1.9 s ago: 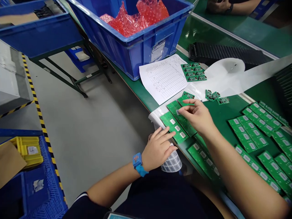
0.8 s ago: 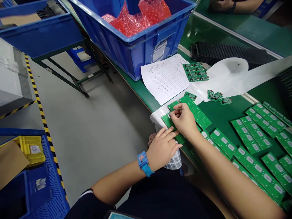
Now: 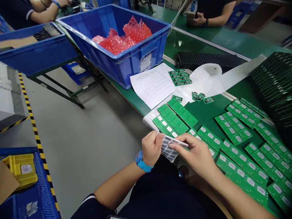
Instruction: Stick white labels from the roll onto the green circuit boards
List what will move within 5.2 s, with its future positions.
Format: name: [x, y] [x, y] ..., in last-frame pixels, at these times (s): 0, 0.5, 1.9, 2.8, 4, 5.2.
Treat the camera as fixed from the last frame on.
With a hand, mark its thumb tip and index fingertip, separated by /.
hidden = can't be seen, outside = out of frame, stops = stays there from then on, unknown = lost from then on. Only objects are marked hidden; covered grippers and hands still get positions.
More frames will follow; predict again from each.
strip of white barcode labels: [169, 149] [174, 151] [171, 147] [175, 143] [170, 143] [172, 140]
left hand: [162, 134]/[162, 143] [170, 137]/[171, 140] [179, 137]/[172, 138] [175, 127]/[180, 125] [173, 127]/[169, 132] [173, 124]/[171, 130]
right hand: [173, 145]/[175, 144] [181, 144]/[177, 144] [181, 119]/[181, 113] [178, 127]/[177, 129] [179, 108]/[180, 105] [181, 109]/[178, 106]

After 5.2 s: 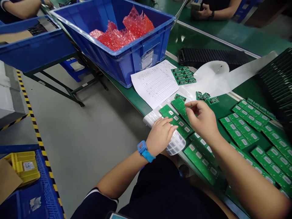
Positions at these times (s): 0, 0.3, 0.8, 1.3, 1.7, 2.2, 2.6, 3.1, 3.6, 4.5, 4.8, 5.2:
strip of white barcode labels: [175, 144] [174, 139] [177, 137] [173, 134] [171, 140] [170, 140] [178, 137] [178, 138] [179, 138] [191, 140] [191, 141] [191, 142]
left hand: [177, 127]/[174, 133] [169, 124]/[170, 129] [175, 121]/[176, 122] [171, 120]/[170, 123] [178, 128]/[174, 128] [177, 127]/[174, 127] [185, 123]/[181, 121] [188, 124]/[182, 125] [189, 123]/[183, 124] [188, 123]/[195, 122] [187, 127]/[193, 118] [184, 125]/[185, 126]
right hand: [185, 111]/[182, 107] [175, 134]/[178, 134] [184, 129]/[182, 127] [182, 107]/[181, 110] [170, 105]/[170, 108] [170, 105]/[171, 105] [181, 97]/[183, 92] [178, 98]/[180, 93] [181, 100]/[177, 97] [194, 125]/[190, 120] [194, 129]/[191, 127] [195, 128]/[192, 125]

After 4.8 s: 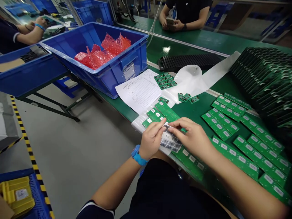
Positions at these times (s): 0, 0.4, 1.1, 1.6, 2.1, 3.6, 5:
left hand: [164, 128]/[168, 119] [163, 126]/[165, 128] [161, 126]/[161, 131] [159, 122]/[158, 130] [162, 123]/[158, 132] [172, 124]/[168, 127] [161, 117]/[160, 125]
right hand: [171, 129]/[168, 127] [171, 128]/[169, 126] [171, 128]/[168, 127] [173, 126]/[174, 126] [172, 131]/[169, 129] [167, 106]/[170, 101] [171, 134]/[173, 130]

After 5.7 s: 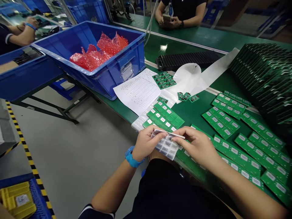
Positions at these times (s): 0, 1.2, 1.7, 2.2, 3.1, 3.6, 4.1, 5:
strip of white barcode labels: [167, 145] [168, 146] [168, 146] [168, 146] [168, 146] [171, 146] [184, 177] [186, 182]
small green circuit board: [181, 96] [181, 96] [181, 96] [181, 96] hidden hidden [195, 141] [187, 146]
small green circuit board: [187, 96] [187, 96] [187, 96] [187, 96] hidden hidden [208, 137] [210, 147]
small green circuit board: [193, 99] [193, 99] [193, 99] [193, 99] [199, 97] [202, 97] [207, 113] [207, 113]
left hand: [166, 133]/[165, 134] [178, 134]/[169, 135] [177, 133]/[168, 134] [177, 133]/[168, 134] [176, 133]/[170, 134] [177, 131]/[171, 133] [194, 168]/[184, 165] [201, 177]/[192, 170]
right hand: [174, 138]/[173, 139] [174, 115]/[175, 118] [181, 115]/[181, 109] [179, 120]/[180, 115] [184, 102]/[183, 95] [207, 97]/[200, 93] [211, 141]/[209, 142] [216, 153]/[216, 148]

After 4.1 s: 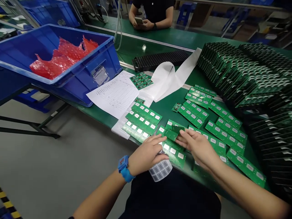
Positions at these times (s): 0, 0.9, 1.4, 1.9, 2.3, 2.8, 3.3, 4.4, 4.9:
strip of white barcode labels: [160, 170] [163, 175] [164, 174] [175, 171] [177, 166] [179, 180] [174, 171] [171, 164] [176, 164]
small green circuit board: [171, 134] [165, 140] stops
small green circuit board: [178, 129] [181, 138] [176, 137] stops
small green circuit board: [177, 108] [177, 108] [175, 108] [191, 133] [184, 142] hidden hidden hidden hidden
small white barcode label: hidden hidden hidden hidden hidden [174, 150] [164, 138] stops
small white barcode label: hidden hidden hidden hidden hidden hidden hidden [169, 157] [179, 134]
left hand: [168, 160]/[161, 159] [175, 167]/[169, 162] [170, 165]/[165, 163] [166, 162]/[170, 165] [170, 152]/[170, 158] [169, 155]/[165, 166] [169, 161]/[167, 165] [167, 159]/[169, 157] [175, 159]/[173, 159]
right hand: [181, 132]/[180, 133] [185, 142]/[187, 137] [177, 112]/[175, 107] [195, 133]/[194, 131] [188, 140]/[192, 144] [176, 147]/[176, 150] [167, 136]/[167, 140] [175, 155]/[174, 160] [181, 134]/[181, 139]

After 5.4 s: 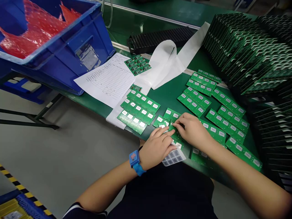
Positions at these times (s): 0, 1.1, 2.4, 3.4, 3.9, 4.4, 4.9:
strip of white barcode labels: [173, 157] [171, 149] [181, 161] [151, 147] [148, 145] [194, 187] [199, 177]
small green circuit board: hidden [186, 131] [183, 132] hidden hidden [181, 124] hidden
small green circuit board: [136, 88] [136, 88] [136, 88] [142, 85] [147, 83] [199, 140] [199, 142]
left hand: [177, 148]/[171, 146] [168, 142]/[169, 136] [188, 154]/[181, 151] [150, 139]/[149, 141] [146, 136]/[145, 138] [199, 182]/[192, 178] [208, 173]/[199, 165]
right hand: [175, 124]/[175, 127] [178, 144]/[176, 140] [187, 128]/[187, 132] [138, 88]/[130, 77] [152, 85]/[144, 65] [214, 151]/[208, 146] [204, 137]/[205, 128]

